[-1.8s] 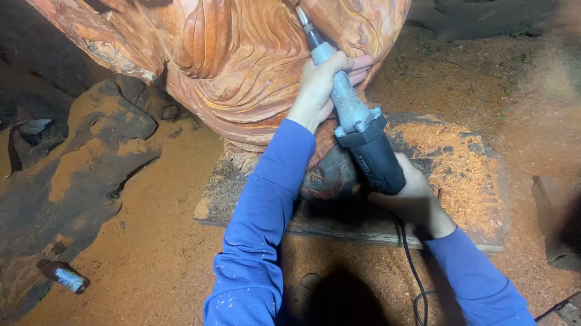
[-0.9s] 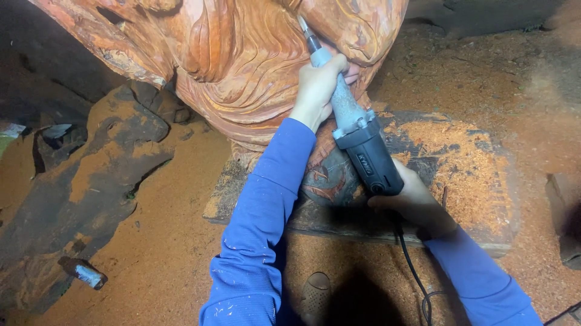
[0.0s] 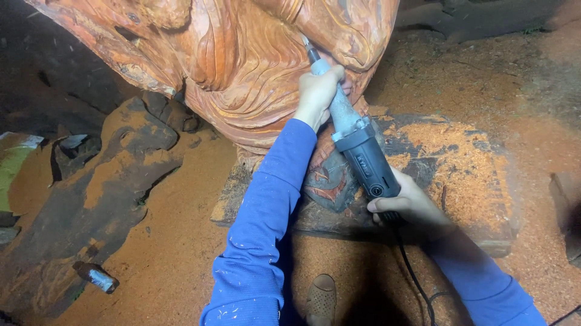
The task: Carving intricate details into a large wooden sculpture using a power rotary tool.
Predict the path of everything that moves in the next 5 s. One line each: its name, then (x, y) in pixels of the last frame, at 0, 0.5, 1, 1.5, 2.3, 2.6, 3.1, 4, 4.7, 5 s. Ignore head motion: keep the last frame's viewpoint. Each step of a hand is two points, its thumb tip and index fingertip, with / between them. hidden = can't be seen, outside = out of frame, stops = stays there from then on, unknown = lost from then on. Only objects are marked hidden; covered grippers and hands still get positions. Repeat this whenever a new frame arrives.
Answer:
grey and black corded rotary tool: (354, 135) (357, 137) (359, 138) (363, 142) (361, 137) (361, 135) (363, 137) (366, 149) (354, 131) (356, 131)
left hand: (345, 77)/(341, 76) (346, 79)/(338, 78) (350, 83)/(342, 82) (355, 87)/(348, 87) (356, 77)/(355, 81) (359, 79)/(352, 82) (352, 88)/(346, 89) (360, 97)/(357, 100) (348, 79)/(344, 77) (346, 80)/(340, 79)
right hand: (363, 214)/(365, 189) (368, 217)/(367, 192) (374, 217)/(371, 192) (380, 220)/(376, 196) (377, 214)/(374, 188) (380, 212)/(376, 185) (382, 215)/(375, 188) (382, 224)/(378, 196) (371, 202)/(369, 178) (375, 207)/(372, 185)

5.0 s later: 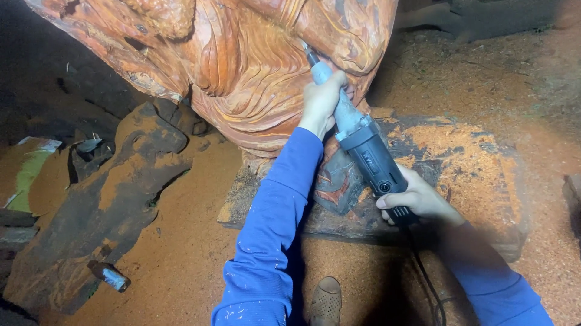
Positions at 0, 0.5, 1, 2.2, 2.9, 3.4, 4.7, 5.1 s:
grey and black corded rotary tool: (358, 134) (359, 135) (359, 135) (368, 136) (370, 139) (367, 145) (375, 160) (386, 145)
left hand: (347, 83)/(342, 82) (348, 86)/(343, 84) (350, 87)/(344, 85) (353, 83)/(344, 91) (350, 83)/(349, 91) (346, 94)/(343, 96) (360, 107)/(366, 104) (354, 93)/(361, 92)
right hand: (376, 210)/(374, 187) (377, 210)/(373, 190) (378, 209)/(373, 190) (395, 211)/(385, 190) (395, 212)/(388, 196) (387, 218)/(381, 199) (386, 223)/(395, 188) (414, 208)/(432, 163)

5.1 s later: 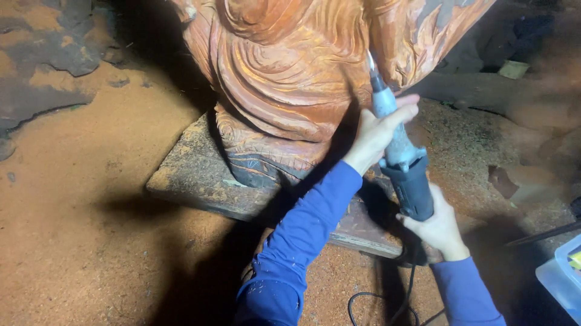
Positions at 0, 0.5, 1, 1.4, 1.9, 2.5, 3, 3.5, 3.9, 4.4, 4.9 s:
grey and black corded rotary tool: (403, 158) (418, 105) (414, 112) (416, 101) (411, 102) (406, 98) (398, 91) (387, 91) (389, 135) (383, 210) (370, 206)
left hand: (422, 105)/(408, 104) (418, 46)/(412, 56) (416, 53)/(420, 58) (418, 47)/(412, 50) (417, 47)/(415, 53) (421, 44)/(411, 48) (414, 32)/(416, 35) (409, 29)/(405, 30) (438, 77)/(428, 75) (422, 170)/(416, 164) (395, 144)/(395, 135)
right hand: (396, 217)/(419, 183) (424, 174)/(441, 133) (417, 182)/(432, 146) (420, 171)/(435, 133) (413, 171)/(427, 135) (398, 164)/(415, 130) (391, 156)/(406, 121) (377, 154)/(393, 119) (359, 196)/(374, 167) (353, 270)/(360, 259) (360, 274)/(365, 244)

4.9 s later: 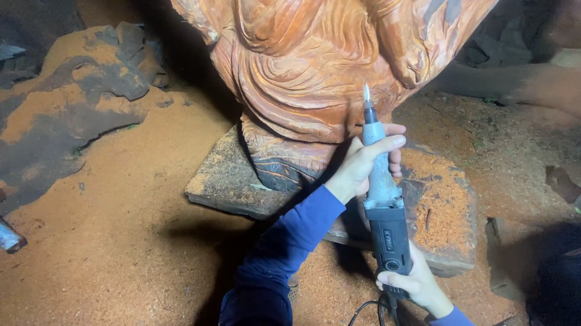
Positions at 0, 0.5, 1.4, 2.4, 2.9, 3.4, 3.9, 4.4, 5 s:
grey and black corded rotary tool: (384, 206) (349, 203) (321, 126) (273, 150) (264, 157) (260, 164) (258, 166) (258, 186) (340, 260)
left hand: (401, 140)/(404, 132) (371, 141)/(375, 138) (339, 51)/(328, 54) (299, 87)/(299, 88) (290, 99)/(286, 99) (283, 107)/(287, 107) (282, 110)/(283, 109) (271, 128)/(278, 129) (348, 208)/(346, 211)
right hand: (379, 277)/(385, 246) (349, 292)/(346, 240) (314, 207)/(319, 174) (250, 221)/(265, 193) (241, 228)/(256, 198) (238, 234)/(252, 203) (236, 235)/(251, 200) (252, 258)/(264, 213) (337, 325)/(349, 277)

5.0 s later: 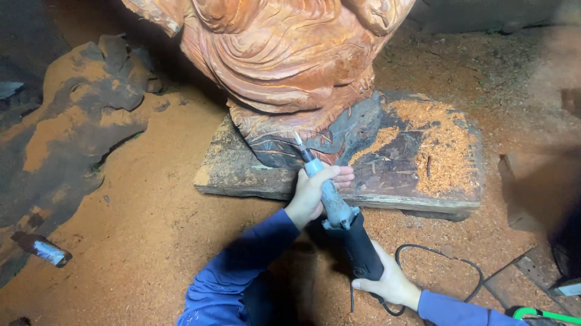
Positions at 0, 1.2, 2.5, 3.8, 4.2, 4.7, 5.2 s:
grey and black corded rotary tool: (343, 222) (362, 155) (286, 170) (330, 167) (348, 167) (266, 182) (294, 195)
left hand: (340, 170)/(339, 172) (360, 93)/(356, 95) (291, 120)/(289, 121) (327, 113)/(327, 115) (358, 106)/(350, 108) (262, 131)/(267, 125) (308, 149)/(301, 145)
right hand: (351, 282)/(358, 237) (377, 220)/(379, 179) (285, 231)/(294, 199) (333, 232)/(343, 191) (340, 228)/(362, 186) (276, 243)/(282, 206) (288, 252)/(302, 217)

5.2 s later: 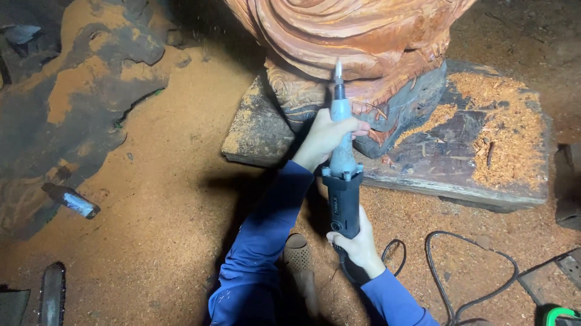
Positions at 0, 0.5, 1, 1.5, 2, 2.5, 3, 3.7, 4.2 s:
grey and black corded rotary tool: (342, 176) (358, 163) (386, 166) (411, 153) (318, 161) (299, 134) (289, 133) (305, 172) (328, 184)
left hand: (368, 127)/(360, 122) (367, 117)/(355, 112) (413, 115)/(399, 113) (417, 106)/(405, 106) (317, 98)/(322, 97) (295, 69)/(296, 74) (285, 70)/(294, 74) (296, 118)/(306, 106) (330, 129)/(334, 122)
right hand: (329, 233)/(344, 197) (360, 220)/(375, 180) (380, 216)/(400, 178) (421, 209)/(429, 163) (328, 230)/(328, 187) (307, 206)/(313, 164) (292, 204)/(300, 169) (322, 240)/(310, 206) (357, 268)/(337, 235)

